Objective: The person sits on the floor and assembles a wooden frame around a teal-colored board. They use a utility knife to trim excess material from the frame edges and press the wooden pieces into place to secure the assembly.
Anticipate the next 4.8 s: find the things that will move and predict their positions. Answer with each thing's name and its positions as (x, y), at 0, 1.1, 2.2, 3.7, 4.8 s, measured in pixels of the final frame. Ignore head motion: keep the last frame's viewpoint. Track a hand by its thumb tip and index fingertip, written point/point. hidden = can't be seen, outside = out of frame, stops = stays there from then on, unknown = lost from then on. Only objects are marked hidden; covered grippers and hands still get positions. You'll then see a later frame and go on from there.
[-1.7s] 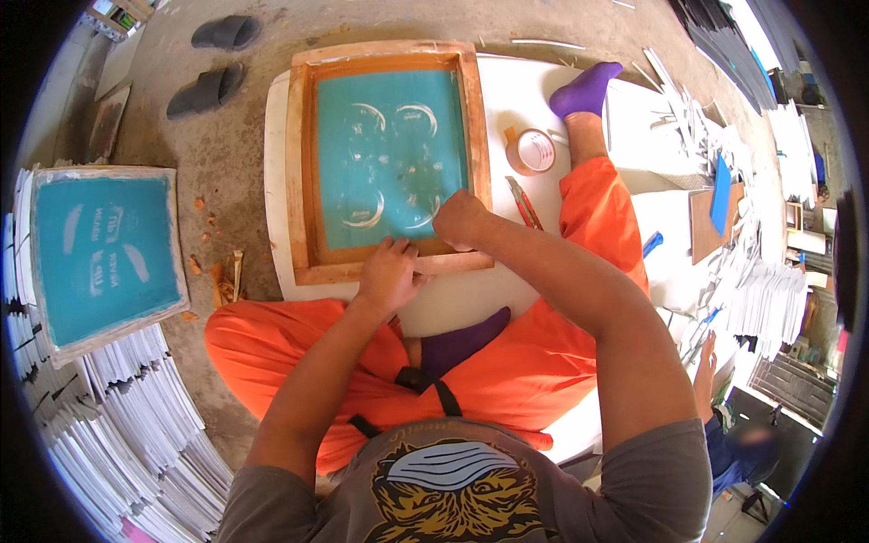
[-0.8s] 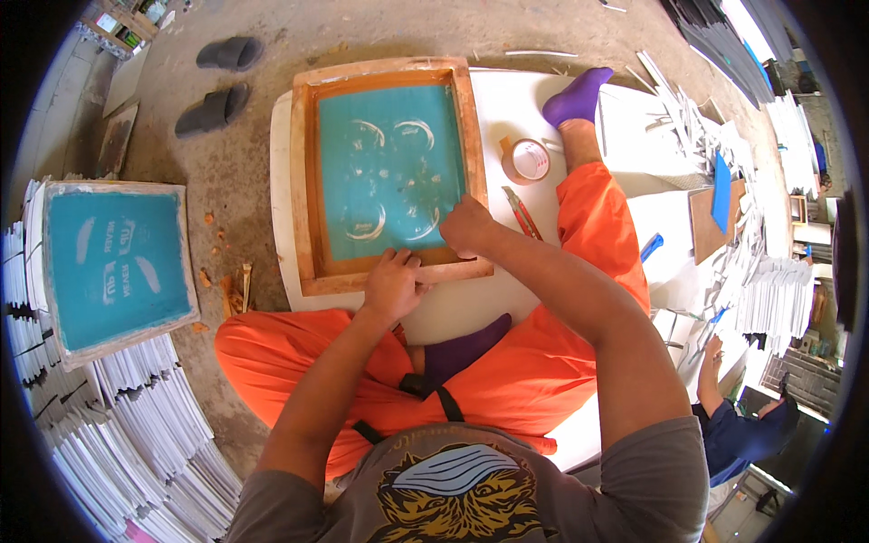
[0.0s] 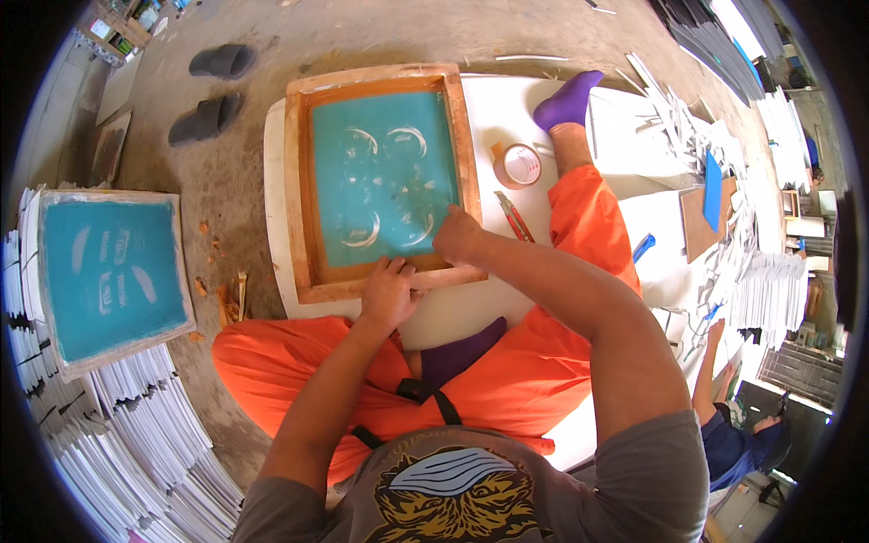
left hand: (417, 293)/(410, 272) (445, 291)/(452, 270) (462, 292)/(460, 269) (342, 305)/(329, 273) (313, 268)/(305, 263)
right hand: (461, 257)/(458, 256) (467, 220)/(476, 205) (464, 221)/(474, 207) (466, 217)/(478, 203) (383, 261)/(389, 260)

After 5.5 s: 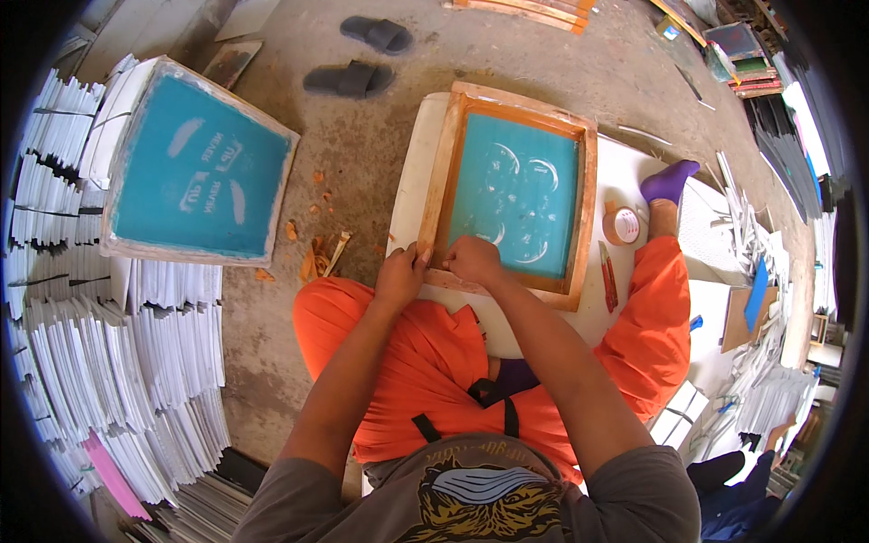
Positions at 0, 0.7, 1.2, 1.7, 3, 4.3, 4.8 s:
brown packing tape roll: (622, 225) (622, 225) (622, 225) (622, 225) (617, 222) (611, 316) (596, 299)
left hand: (428, 251)/(418, 247) (421, 252)/(417, 246) (450, 273)/(449, 244) (481, 304)/(476, 272) (517, 305)/(510, 284) (562, 266)/(560, 267) (525, 257)/(519, 259)
right hand: (447, 262)/(450, 263) (440, 258)/(437, 258) (456, 269)/(463, 274) (554, 260)/(552, 259) (588, 238)/(602, 218) (590, 318)/(602, 279) (580, 301)/(583, 268)

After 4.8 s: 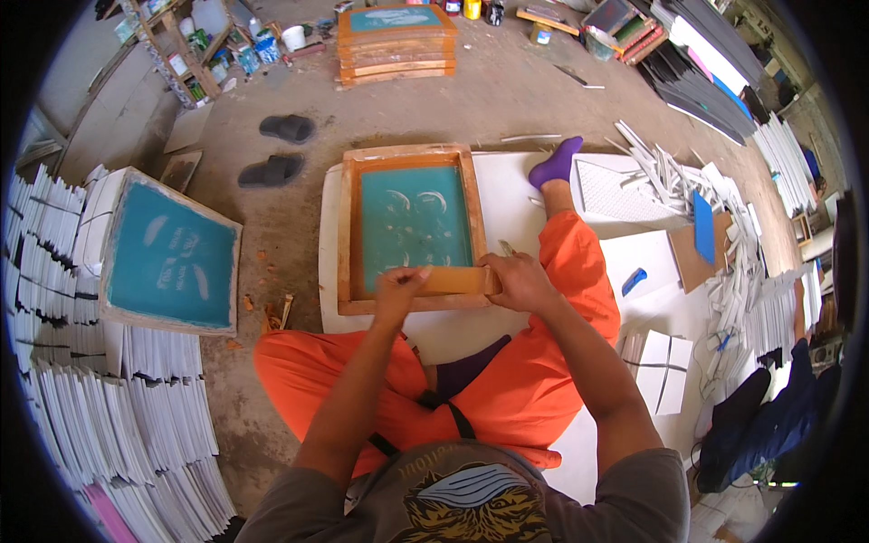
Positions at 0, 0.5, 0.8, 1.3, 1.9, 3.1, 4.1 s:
brown packing tape roll: (489, 280) (507, 302) (506, 308) (508, 302) (501, 300) (499, 296) hidden
strip of brown tape: (451, 280) (425, 305) (426, 313) (427, 311) (423, 309) (421, 304) (426, 298)
left hand: (426, 270)/(424, 274) (359, 298)/(360, 301) (359, 310)/(359, 315) (360, 310)/(359, 311) (355, 307)/(355, 308) (354, 300)/(351, 301) (358, 299)/(355, 300)
right hand: (491, 293)/(482, 264) (506, 325)/(502, 291) (504, 332)/(501, 299) (502, 307)/(505, 297) (495, 301)/(505, 298) (490, 293)/(501, 295) (494, 281)/(507, 278)

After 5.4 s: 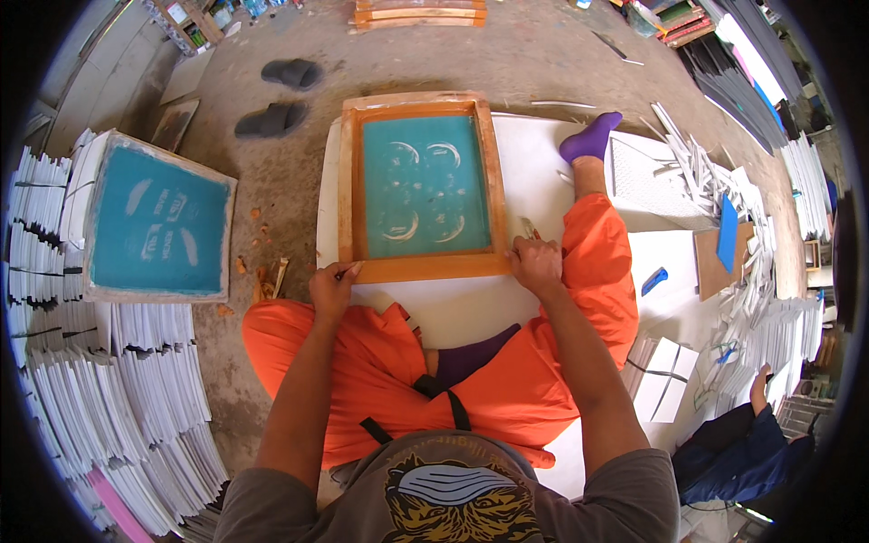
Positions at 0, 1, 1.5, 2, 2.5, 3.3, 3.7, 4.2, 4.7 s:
brown packing tape roll: hidden hidden hidden hidden hidden (518, 261) (518, 260) (537, 254) (537, 254)
right hand: (509, 253)/(518, 253) (507, 252)/(519, 247) (505, 250)/(524, 239) (508, 265)/(524, 224) (502, 250)/(524, 216) (497, 253)/(518, 209) (502, 263)/(514, 210) (533, 231)/(547, 229) (534, 223)/(544, 223)

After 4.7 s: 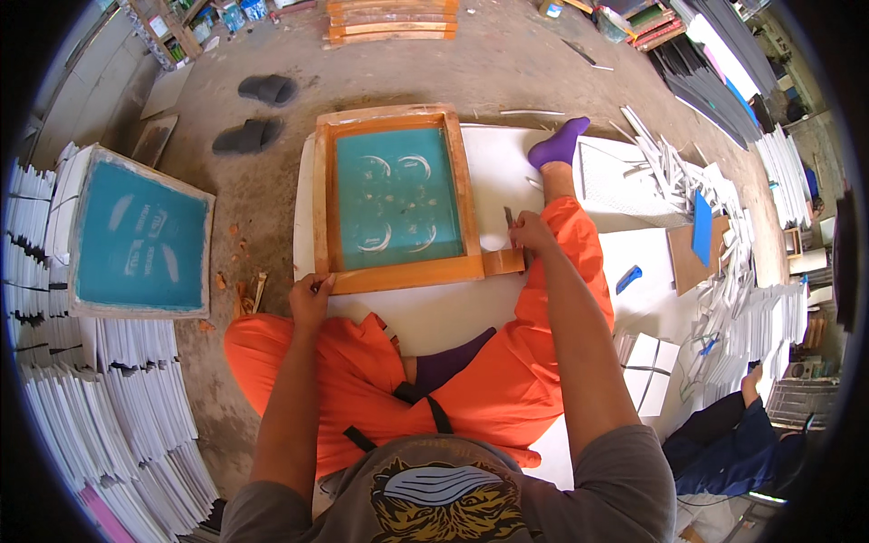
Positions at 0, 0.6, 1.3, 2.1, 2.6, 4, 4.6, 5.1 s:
brown packing tape roll: (509, 261) (509, 261) (509, 261) (509, 261) (509, 261) (506, 189) stops
red utility knife: (515, 228) (485, 271) (480, 270) (479, 269) (482, 287) (514, 210) (513, 239) (513, 239)
strip of brown tape: (406, 274) (407, 274) (406, 275) (406, 274) (408, 274) (397, 279) (397, 275) (392, 261)
left hand: (331, 277)/(325, 278) (334, 275)/(327, 278) (333, 276)/(327, 278) (332, 276)/(326, 278) (334, 275)/(326, 277) (328, 280)/(322, 285) (329, 276)/(326, 278) (316, 263)/(316, 263)
right hand: (506, 230)/(516, 230) (490, 276)/(484, 265) (487, 275)/(481, 266) (486, 277)/(479, 263) (489, 299)/(483, 284) (501, 214)/(513, 205) (460, 264)/(460, 254) (470, 249)/(473, 247)

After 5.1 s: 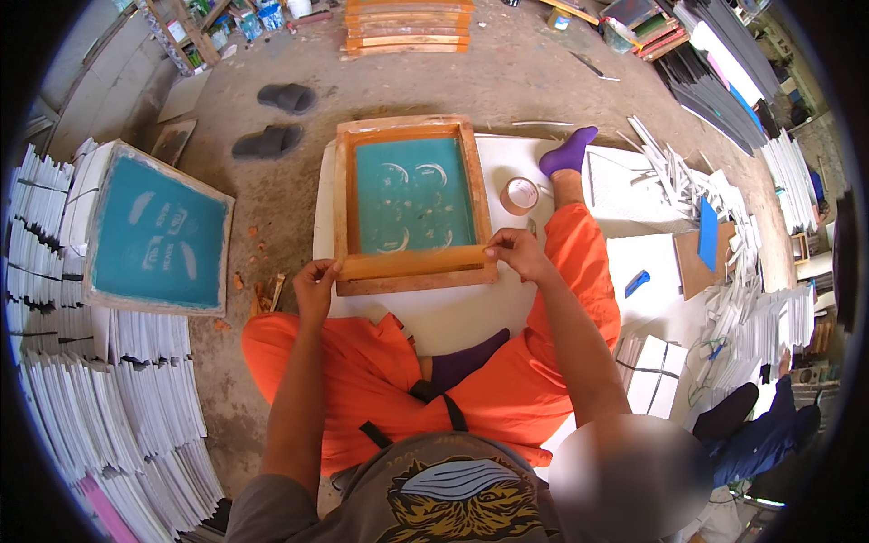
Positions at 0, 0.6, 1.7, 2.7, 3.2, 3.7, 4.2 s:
strip of brown tape: (413, 262) (417, 237) (416, 263) (417, 272) (419, 271) (420, 277) (419, 264)
left hand: (339, 262)/(338, 262) (335, 243)/(334, 242) (344, 262)/(344, 261) (349, 272)/(349, 270) (350, 277)/(351, 272) (354, 277)/(353, 274) (353, 263)/(352, 262)
right hand: (489, 252)/(491, 250) (498, 224)/(496, 217) (493, 260)/(488, 256) (492, 263)/(486, 259) (492, 262)/(487, 258) (489, 263)/(484, 264) (491, 257)/(486, 255)

